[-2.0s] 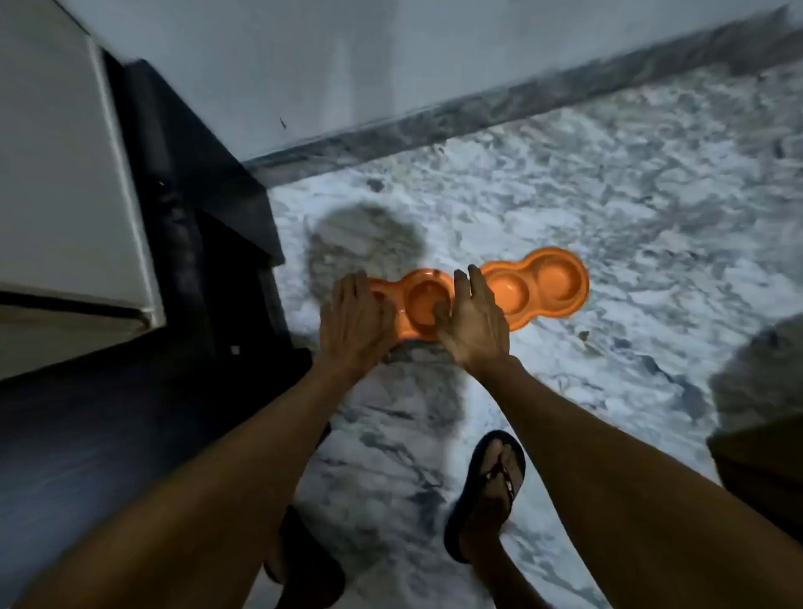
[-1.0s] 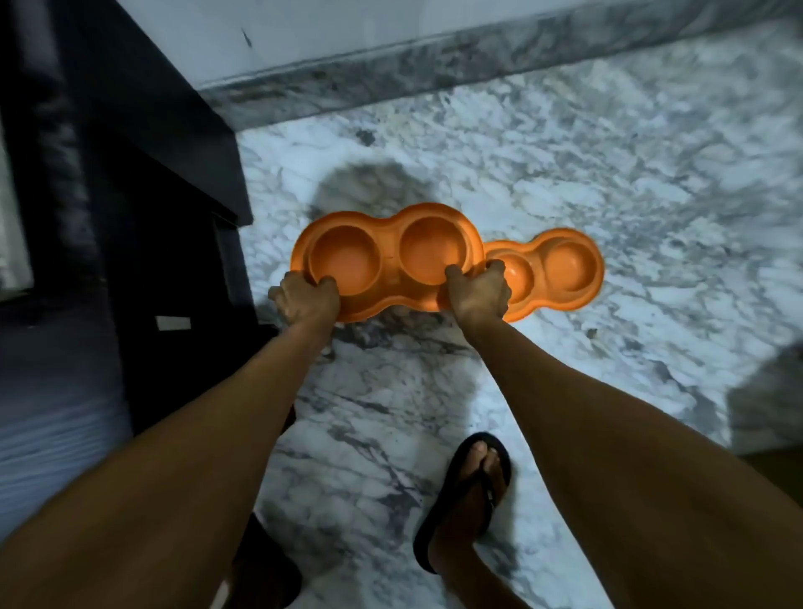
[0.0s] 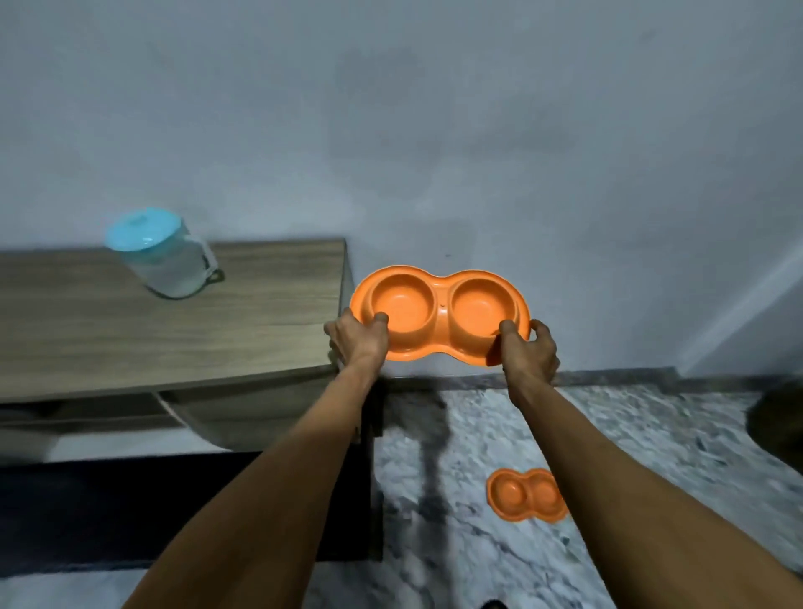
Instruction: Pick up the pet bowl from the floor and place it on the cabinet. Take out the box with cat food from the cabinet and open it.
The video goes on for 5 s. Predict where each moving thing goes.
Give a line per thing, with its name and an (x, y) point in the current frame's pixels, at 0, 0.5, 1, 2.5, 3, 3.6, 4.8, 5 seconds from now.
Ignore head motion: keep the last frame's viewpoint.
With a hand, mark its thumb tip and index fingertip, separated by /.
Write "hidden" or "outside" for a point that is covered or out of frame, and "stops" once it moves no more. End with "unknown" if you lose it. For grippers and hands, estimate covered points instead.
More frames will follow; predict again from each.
orange double pet bowl: (440, 314) (186, 348) (55, 340) (64, 321) (70, 320) stops
left hand: (381, 312)/(367, 317) (104, 360)/(98, 366) outside outside outside outside outside outside
right hand: (508, 318)/(533, 317) (249, 341)/(292, 333) (103, 326)/(154, 321) (87, 317)/(125, 324) outside/(14, 387) (3, 432)/(13, 434) outside outside

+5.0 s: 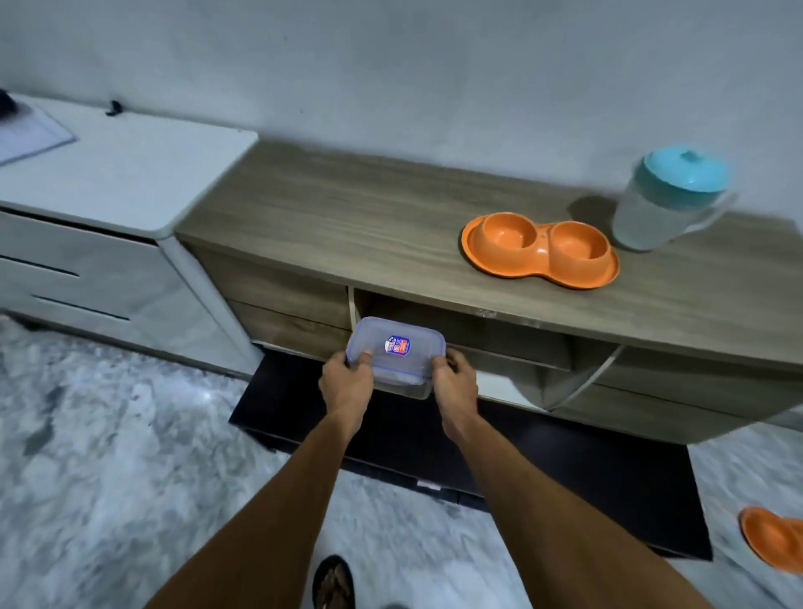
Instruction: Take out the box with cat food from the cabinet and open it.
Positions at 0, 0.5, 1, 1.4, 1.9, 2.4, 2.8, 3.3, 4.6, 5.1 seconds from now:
clear plastic cat food box: (395, 369) (409, 267) (402, 214) (400, 208) (405, 220) (403, 216) (400, 218) (401, 221) (397, 211) (401, 203)
clip-on plastic lid with sticker: (397, 347) (409, 243) (405, 199) (403, 196) (407, 210) (406, 206) (404, 206) (405, 208) (400, 183) (420, 157)
left hand: (365, 349)/(363, 361) (378, 245)/(377, 261) (377, 210)/(370, 217) (376, 192)/(375, 206) (374, 167)/(371, 196) (372, 167)/(369, 194) (390, 204)/(369, 222) (397, 216)/(384, 219) (370, 186)/(372, 213) (373, 203)/(370, 207)
right hand: (433, 360)/(431, 351) (453, 253)/(456, 246) (439, 209)/(438, 205) (445, 199)/(441, 205) (455, 189)/(446, 210) (455, 185)/(451, 205) (405, 169)/(412, 189) (399, 173)/(411, 191) (433, 179)/(436, 176) (450, 162)/(450, 155)

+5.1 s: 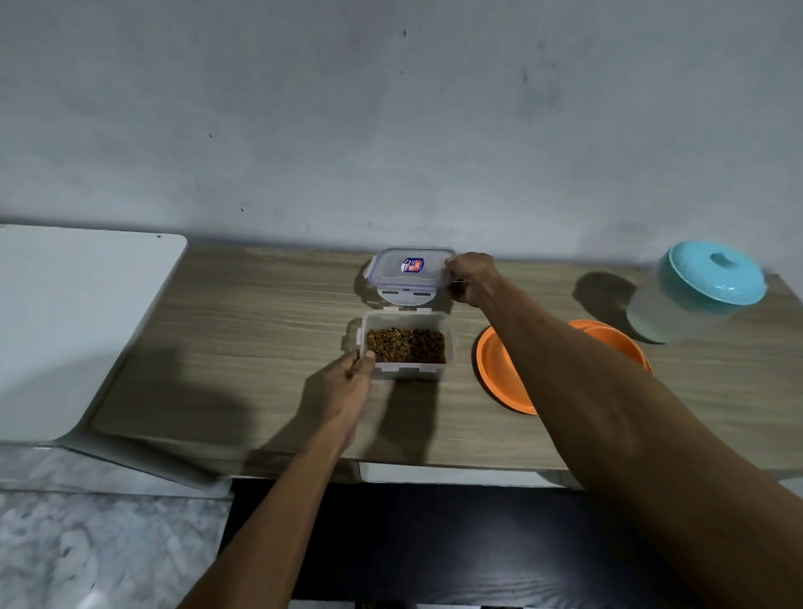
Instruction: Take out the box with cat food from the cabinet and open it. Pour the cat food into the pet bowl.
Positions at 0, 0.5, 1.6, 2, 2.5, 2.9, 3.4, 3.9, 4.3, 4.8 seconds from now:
clear plastic cat food box: (405, 344) (406, 343) (546, 306) (627, 322) (619, 323) (614, 322) (611, 322) (611, 319) (615, 301) (541, 276)
clip-on plastic lid with sticker: (410, 269) (412, 288) stops
left hand: (370, 351)/(362, 346) (370, 350)/(371, 348) (483, 363)/(465, 352) (538, 403)/(496, 343) (533, 402)/(493, 343) stops
right hand: (446, 269)/(448, 265) (447, 288)/(449, 292) (584, 298)/(586, 303) (644, 311)/(669, 320) (619, 323)/(656, 315) (614, 327)/(648, 314) (613, 327)/(644, 313) (614, 323)/(645, 309) (654, 296)/(667, 295) (575, 269)/(579, 271)

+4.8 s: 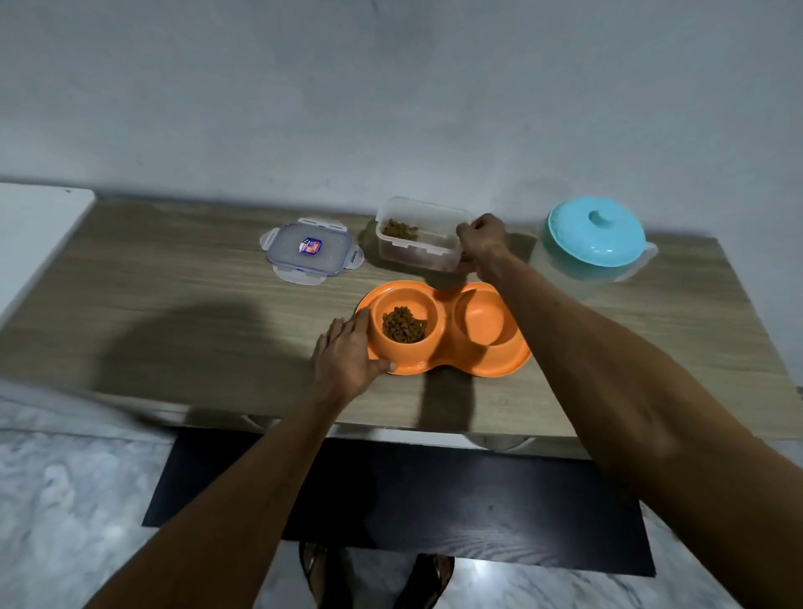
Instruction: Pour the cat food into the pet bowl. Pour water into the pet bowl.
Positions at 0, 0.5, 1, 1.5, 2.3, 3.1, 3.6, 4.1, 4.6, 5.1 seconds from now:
water pitcher with blue lid: (590, 245) (590, 245) (590, 245) (590, 245) (579, 252) (580, 269) stops
left hand: (396, 363)/(367, 306) (396, 361)/(365, 304) (405, 361)/(365, 297) (493, 345)/(463, 279) (501, 355)/(452, 293) stops
right hand: (461, 227)/(465, 230) (452, 233)/(458, 234) (489, 213)/(489, 220) (662, 200)/(644, 205) (627, 238)/(628, 249) (637, 236)/(646, 249) (641, 233)/(653, 251) (643, 231)/(658, 249) (642, 227)/(657, 245) (646, 223)/(654, 242)

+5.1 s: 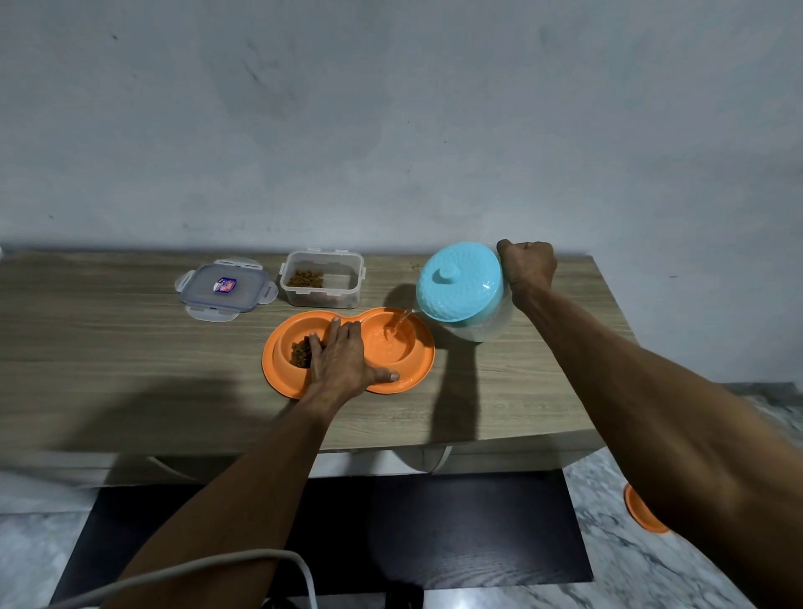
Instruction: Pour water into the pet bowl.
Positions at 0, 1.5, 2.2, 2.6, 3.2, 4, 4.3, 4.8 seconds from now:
water pitcher with blue lid: (463, 290) (463, 287) (454, 286) (450, 286) (461, 270) (469, 277) stops
left hand: (398, 373)/(356, 319) (398, 373)/(356, 319) (399, 373)/(356, 318) (398, 374)/(357, 319) (396, 371)/(355, 319) (399, 367)/(351, 312) (321, 334)/(281, 325) (292, 347)/(270, 363)
right hand: (504, 245)/(509, 260) (502, 244)/(509, 259) (489, 242)/(502, 254) (486, 247)/(499, 256) (497, 255)/(506, 260) (538, 283)/(513, 289) (446, 323)/(445, 340) (408, 348)/(427, 362)

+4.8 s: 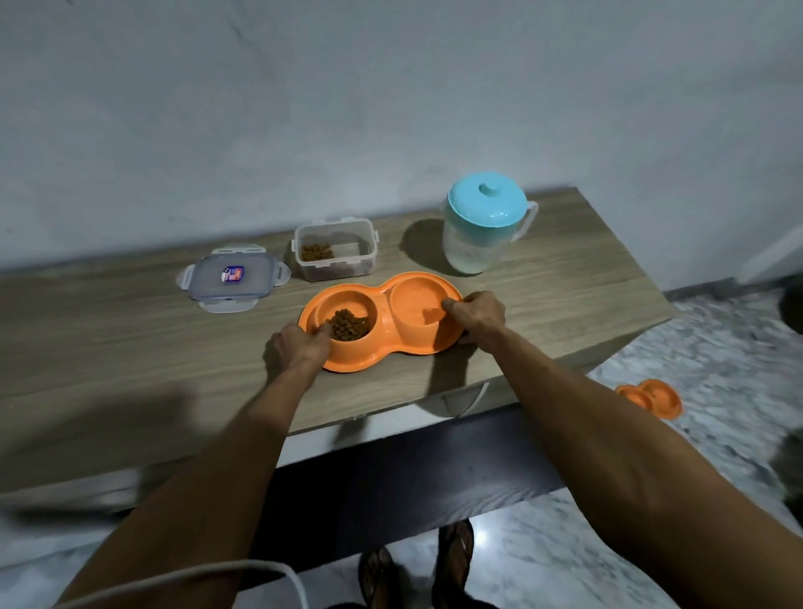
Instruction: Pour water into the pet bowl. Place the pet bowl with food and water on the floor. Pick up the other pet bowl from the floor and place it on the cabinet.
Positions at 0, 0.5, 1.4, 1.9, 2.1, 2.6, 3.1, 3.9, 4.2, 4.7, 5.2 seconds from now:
orange double pet bowl: (383, 320) (495, 336) outside outside (762, 311) (634, 351) (583, 377) (567, 387) stops
orange double pet bowl: (649, 399) (649, 399) (649, 399) (649, 399) (649, 399) (649, 399) (649, 399) (649, 399) (649, 399) (646, 405) (688, 358)
left hand: (326, 322)/(305, 342) (436, 319)/(410, 329) outside/(791, 337) (778, 291)/(741, 306) (728, 298)/(701, 313) (613, 351)/(604, 361) (563, 379)/(565, 387) (558, 385)/(543, 395) (604, 394)/(587, 403) (635, 410)/(621, 414) (677, 362)/(658, 372)
right hand: (441, 301)/(457, 311) (566, 334)/(576, 350) outside outside outside (676, 346)/(671, 347) (613, 372)/(614, 375) (607, 380)/(609, 382) (652, 377)/(650, 379) (674, 403)/(678, 400) (729, 352)/(729, 348)

